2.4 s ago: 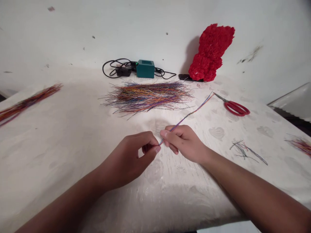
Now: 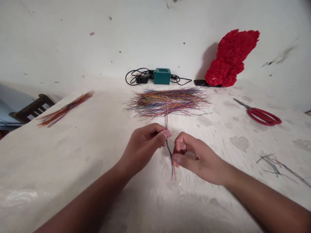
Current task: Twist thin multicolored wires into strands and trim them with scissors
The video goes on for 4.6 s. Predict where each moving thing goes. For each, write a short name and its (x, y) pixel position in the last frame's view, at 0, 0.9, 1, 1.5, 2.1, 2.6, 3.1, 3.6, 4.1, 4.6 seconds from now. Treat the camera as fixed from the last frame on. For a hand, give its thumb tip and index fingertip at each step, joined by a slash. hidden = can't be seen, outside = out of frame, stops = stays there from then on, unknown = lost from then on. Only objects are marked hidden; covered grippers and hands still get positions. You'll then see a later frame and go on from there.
thin twisted strand of multicolored wires: (168, 143) (176, 149) (176, 147) (170, 139) (162, 141) (167, 149) (163, 142) (161, 139) (169, 150) (161, 140)
left hand: (169, 132)/(167, 141) (178, 149)/(176, 159) (175, 147)/(172, 156) (168, 141)/(169, 144) (158, 141)/(158, 147) (166, 150)/(166, 154) (160, 141)/(160, 148) (156, 138)/(157, 144) (168, 151)/(167, 154) (158, 140)/(155, 144)
right hand: (173, 156)/(180, 154) (181, 133)/(192, 151) (183, 130)/(193, 148) (189, 121)/(194, 135) (185, 132)/(191, 138) (176, 152)/(177, 155) (186, 142)/(196, 151) (191, 137)/(203, 146) (175, 155)/(176, 156) (186, 144)/(195, 153)

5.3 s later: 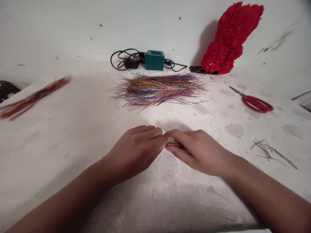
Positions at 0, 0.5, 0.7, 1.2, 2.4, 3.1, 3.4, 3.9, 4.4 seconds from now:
thin twisted strand of multicolored wires: (166, 143) (159, 142) (163, 143) (166, 146) (168, 146) (170, 135) (175, 133) (179, 130) (180, 126)
left hand: (163, 142)/(162, 148) (159, 143)/(160, 143) (159, 143)/(161, 146) (162, 146)/(160, 151) (164, 148)/(162, 152) (152, 138)/(152, 143) (152, 136)/(151, 144) (144, 130)/(145, 135) (144, 129)/(142, 134)
right hand: (168, 147)/(165, 141) (173, 146)/(173, 150) (172, 147)/(172, 150) (174, 149)/(171, 152) (172, 150)/(171, 154) (178, 137)/(178, 142) (182, 134)/(183, 141) (186, 131)/(193, 139) (186, 129)/(197, 137)

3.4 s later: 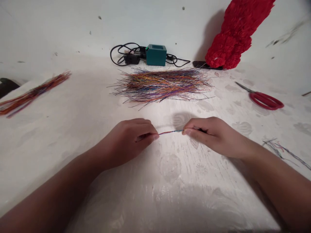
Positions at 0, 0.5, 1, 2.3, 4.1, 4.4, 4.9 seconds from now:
thin twisted strand of multicolored wires: (178, 131) (183, 127) (185, 124) (224, 110) (188, 124) (175, 163) (168, 174)
left hand: (155, 134)/(153, 142) (146, 128)/(147, 133) (145, 126)/(143, 132) (171, 139)/(174, 144) (166, 132)/(168, 135) (180, 155)/(187, 147) (152, 121)/(165, 138)
right hand: (186, 132)/(187, 139) (191, 129)/(198, 137) (191, 127)/(202, 135) (181, 127)/(182, 146) (184, 196)/(196, 189) (188, 202)/(209, 199) (197, 204)/(204, 206)

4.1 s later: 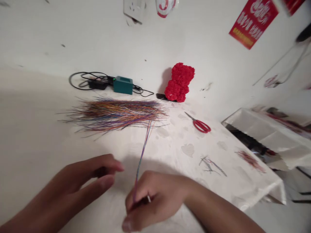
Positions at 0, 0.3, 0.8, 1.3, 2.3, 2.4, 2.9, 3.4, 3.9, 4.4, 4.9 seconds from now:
thin twisted strand of multicolored wires: (142, 155) (123, 204) (111, 221) (110, 222) (163, 147) (163, 148) (161, 148) (159, 152) (159, 153) (155, 149) (143, 139)
left hand: (115, 170)/(121, 171) (122, 195)/(133, 183) (93, 166)/(107, 180) (91, 167)/(100, 176) (125, 187)/(125, 189) (125, 188)/(124, 190) (123, 188)/(119, 196) (121, 188)/(107, 204) (117, 190)/(107, 206) (115, 188)/(112, 203) (112, 178)/(104, 196)
right hand: outside/(142, 230) outside outside outside (130, 174)/(138, 190) (129, 174)/(138, 190) (128, 177)/(136, 192) (124, 189)/(134, 197) (123, 196)/(133, 197) (124, 199)/(133, 195) (130, 171)/(132, 177)

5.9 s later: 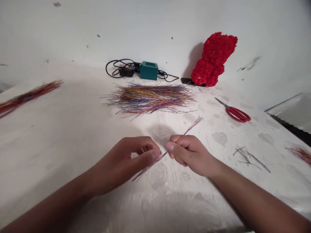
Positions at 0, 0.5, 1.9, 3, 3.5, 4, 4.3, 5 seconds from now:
thin twisted strand of multicolored wires: (169, 151) (167, 154) (168, 148) (167, 147) (166, 147) (170, 142) (176, 132) (179, 124)
left hand: (160, 150)/(156, 162) (161, 156)/(153, 170) (160, 151)/(152, 165) (160, 152)/(160, 161) (160, 151)/(161, 164) (161, 150)/(161, 160) (156, 142)/(152, 154) (156, 141)/(149, 156)
right hand: (166, 145)/(174, 161) (166, 148)/(174, 164) (166, 143)/(169, 158) (166, 142)/(167, 162) (167, 143)/(170, 161) (173, 134)/(172, 151) (179, 123)/(178, 140) (173, 131)/(171, 143)

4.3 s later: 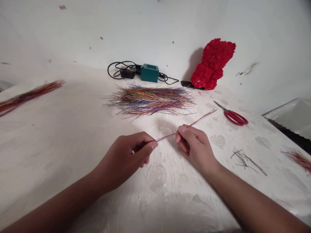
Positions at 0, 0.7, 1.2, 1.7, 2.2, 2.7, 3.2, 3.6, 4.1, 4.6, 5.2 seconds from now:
thin twisted strand of multicolored wires: (175, 134) (178, 126) (181, 138) (173, 140) (174, 142) (176, 143) (178, 135) (178, 134) (178, 133) (176, 140) (178, 133)
left hand: (155, 143)/(152, 155) (155, 142)/(148, 157) (161, 150)/(160, 166) (159, 154)/(155, 169) (164, 158)/(165, 171) (167, 160)/(161, 174) (163, 159)/(158, 173) (164, 162)/(160, 175) (163, 161)/(158, 173) (168, 160)/(166, 177) (165, 155)/(161, 173)
right hand: (179, 126)/(178, 142) (172, 133)/(170, 145) (169, 137)/(176, 160) (166, 139)/(171, 161) (165, 146)/(175, 165) (167, 146)/(182, 169) (170, 137)/(180, 156) (171, 137)/(184, 152) (170, 136)/(181, 153) (168, 141)/(178, 163) (169, 134)/(178, 156)

